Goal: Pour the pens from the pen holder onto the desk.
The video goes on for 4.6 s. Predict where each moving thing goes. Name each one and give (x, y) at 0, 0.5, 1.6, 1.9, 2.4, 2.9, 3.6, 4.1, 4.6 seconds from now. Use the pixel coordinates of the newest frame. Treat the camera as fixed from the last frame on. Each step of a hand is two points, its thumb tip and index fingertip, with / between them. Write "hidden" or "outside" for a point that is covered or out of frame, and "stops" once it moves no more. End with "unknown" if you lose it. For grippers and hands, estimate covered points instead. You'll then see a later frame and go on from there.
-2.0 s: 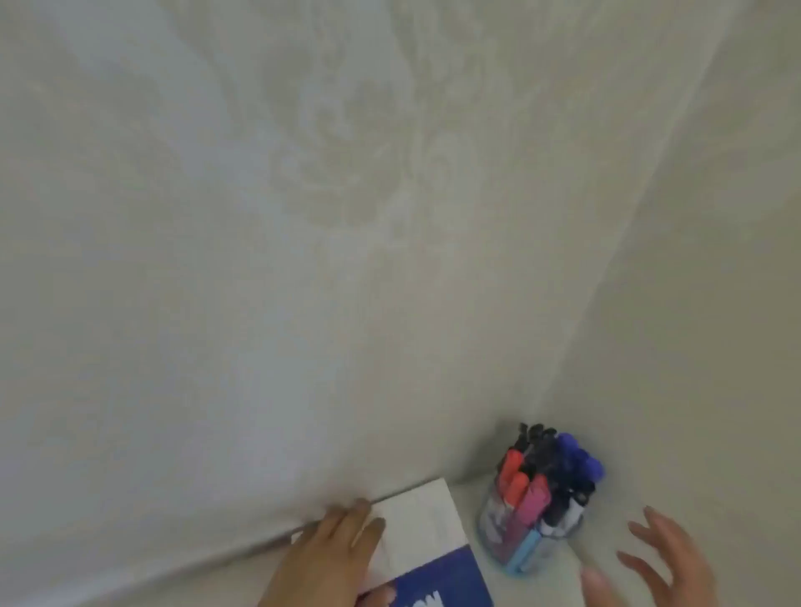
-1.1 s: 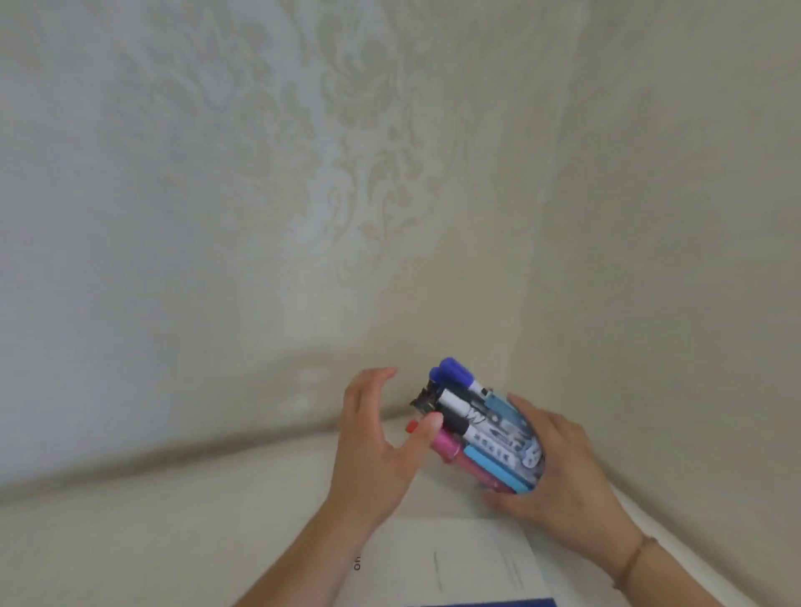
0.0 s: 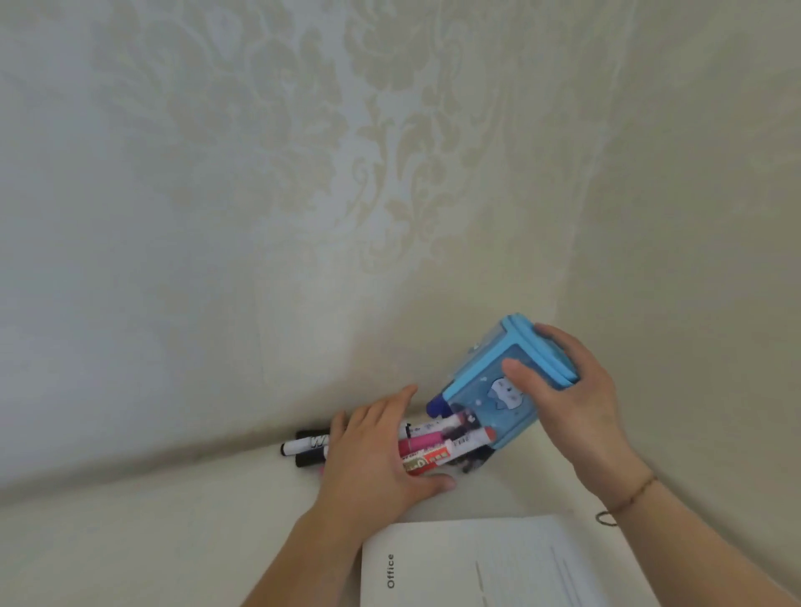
blue pen holder: (509, 379) (559, 352) (529, 401) (526, 401) (512, 411) (507, 408) (544, 383) (568, 401) (566, 404)
bunch of assorted pens: (400, 444) (391, 462) (385, 471) (383, 474) (386, 475) (386, 477) (384, 473) (382, 469) (381, 466)
left hand: (461, 480)/(416, 378) (476, 487)/(437, 394) (433, 420)/(440, 419) (420, 425)/(434, 422) (451, 433)/(445, 402) (433, 422)/(442, 391) (459, 452)/(446, 395) (417, 454)/(438, 438) (461, 489)/(458, 436)
right hand: (505, 368)/(526, 326) (560, 328)/(580, 306) (555, 373)/(554, 357) (550, 370)/(558, 363) (535, 385)/(530, 368) (535, 379)/(520, 376) (583, 355)/(555, 348) (616, 380)/(568, 393) (592, 416)/(576, 423)

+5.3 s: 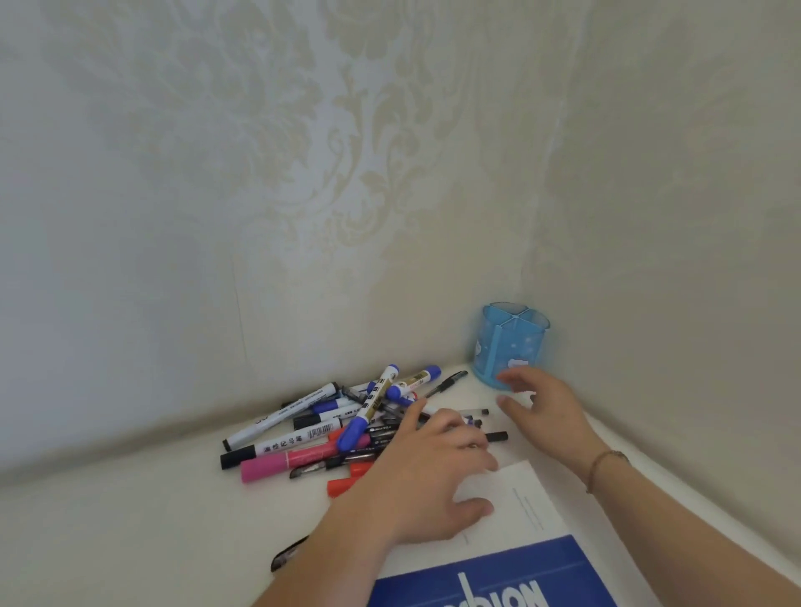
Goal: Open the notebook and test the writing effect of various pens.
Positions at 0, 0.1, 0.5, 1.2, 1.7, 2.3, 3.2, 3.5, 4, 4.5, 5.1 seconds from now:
blue and white notebook: (488, 548) (494, 553) outside (540, 570) outside outside outside outside outside outside outside
left hand: (495, 495)/(501, 458) (496, 494)/(500, 465) (443, 496)/(445, 476) (497, 507)/(482, 493) (421, 382)/(450, 435) (395, 461)/(410, 473) (373, 558)/(425, 564) outside/(460, 551) outside/(453, 552) (399, 508)/(388, 481) (406, 521)/(434, 498)
right hand: (496, 398)/(492, 380) (490, 447)/(482, 428) outside/(527, 523) (500, 477)/(506, 468) (538, 452)/(532, 455) (497, 503)/(458, 476) (490, 564)/(481, 471) (534, 531)/(515, 463) (566, 557)/(529, 475) outside/(429, 598) (417, 563)/(436, 543)

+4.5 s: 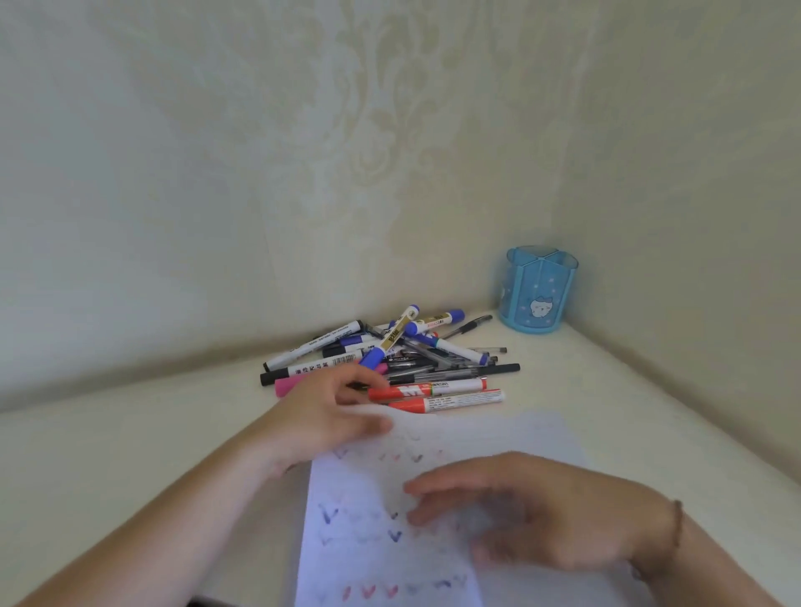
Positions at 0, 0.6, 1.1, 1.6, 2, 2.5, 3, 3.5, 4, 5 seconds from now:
blue and white notebook: (451, 513) (443, 523) (438, 520) (454, 482) (440, 462) stops
slim blue and white marker: (449, 347) (449, 347) (449, 347) (449, 347) (442, 343) (497, 344) (516, 386) (519, 393) (525, 400) (551, 379)
left hand: (399, 417)/(393, 396) (407, 430)/(435, 414) (395, 449)/(432, 432) (457, 461)/(420, 425) (466, 389)/(438, 404) (477, 354)/(471, 343) (493, 392)/(481, 396) (495, 417)/(491, 396) (422, 372)/(462, 342) (462, 381)/(458, 356)
right hand: (465, 541)/(412, 482) (413, 463)/(433, 450) (446, 571)/(494, 544) (447, 485)/(470, 467) (446, 342)/(457, 335) (503, 344)/(508, 341) (497, 373)/(530, 386) (504, 384)/(537, 392) (477, 393)/(499, 412) (501, 367)/(523, 382)

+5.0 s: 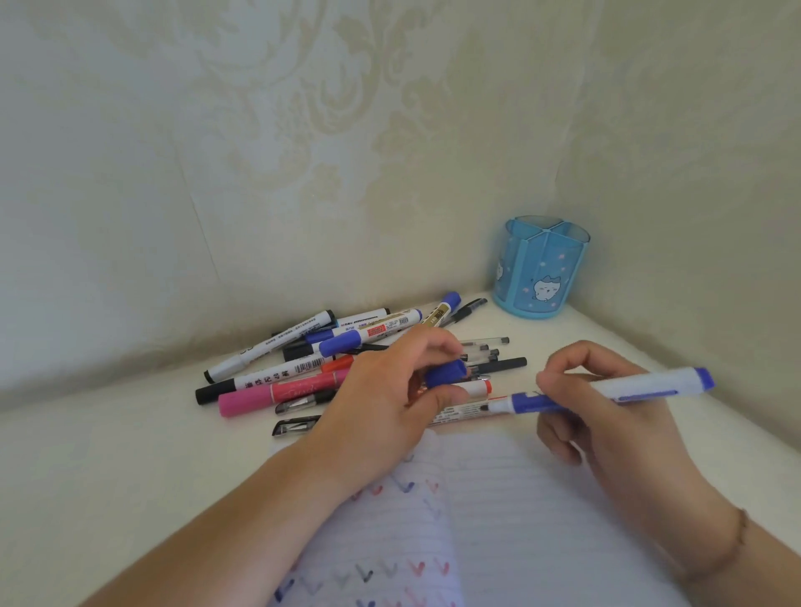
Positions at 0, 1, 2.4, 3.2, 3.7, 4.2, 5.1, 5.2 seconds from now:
slim blue and white marker: (598, 392) (576, 390) outside hidden hidden hidden hidden hidden
blue marker with gold label: (438, 313) (438, 313) (438, 313) (438, 313) (471, 336) (527, 374) (592, 395) (584, 408)
left hand: (469, 390)/(464, 359) (493, 392)/(501, 377) outside outside (411, 323)/(406, 293) (487, 401)/(473, 363) (478, 513)/(465, 418) (475, 512)/(471, 417)
right hand: (523, 373)/(558, 395) (531, 356)/(540, 399) unknown

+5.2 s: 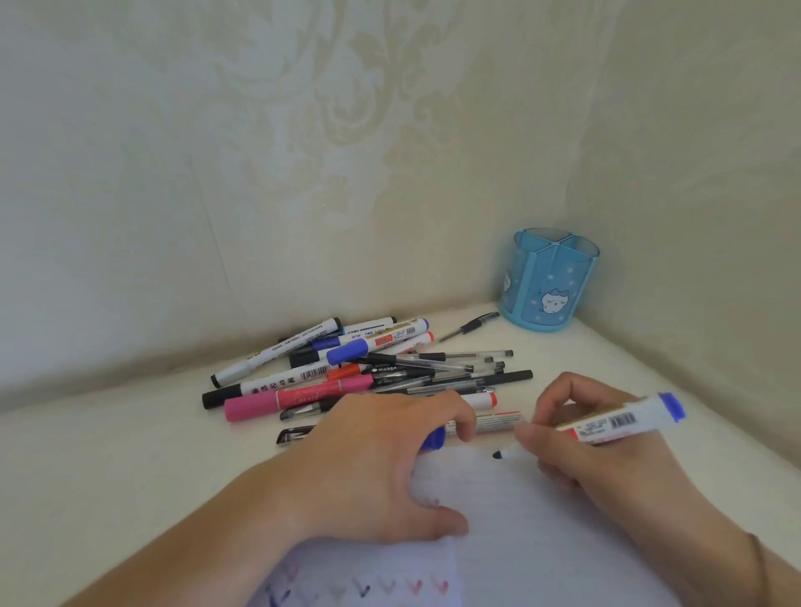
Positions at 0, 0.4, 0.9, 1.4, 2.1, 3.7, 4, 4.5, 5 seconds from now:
blue marker with gold label: (591, 427) (559, 442) (588, 423) (583, 413) (574, 432) (557, 363) stops
blue marker with gold label: (378, 340) (378, 340) (378, 340) (378, 340) (378, 340) (584, 493) (590, 521) (596, 423) (581, 434)
left hand: (478, 529)/(476, 431) (478, 527)/(489, 431) (454, 426)/(479, 408) (457, 413)/(479, 343) (506, 437)/(514, 353) (522, 472)/(512, 466) (525, 492)/(528, 481) (465, 503)/(446, 472) (455, 516)/(437, 476)
right hand: (500, 434)/(545, 441) (486, 450)/(526, 466) (504, 432)/(531, 428) (575, 409)/(549, 418) (487, 454)/(490, 421) unknown

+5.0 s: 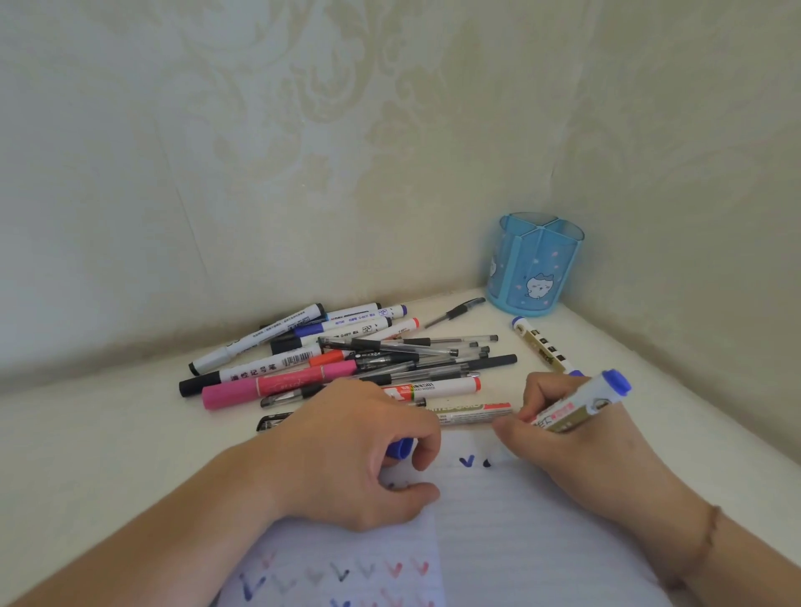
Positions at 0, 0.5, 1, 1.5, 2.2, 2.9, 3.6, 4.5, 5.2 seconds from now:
blue marker with gold label: (546, 349) (546, 349) (546, 349) (546, 349) hidden hidden (539, 371) (688, 380) (688, 380)
blue marker with gold label: (563, 415) (593, 399) (536, 409) (565, 421) (318, 401) hidden hidden hidden hidden
red and white marker: (466, 414) (466, 414) (466, 414) (466, 414) (466, 414) (466, 414) (466, 414) (476, 417) (581, 412)
left hand: (436, 498)/(419, 460) (446, 418)/(474, 382) (471, 421)/(474, 403) (493, 433)/(481, 424) (76, 455)/(88, 435) unknown
right hand: (491, 420)/(535, 441) (543, 415)/(553, 400) (540, 402)/(502, 409) (472, 419)/(502, 431) (376, 391)/(350, 344) unknown

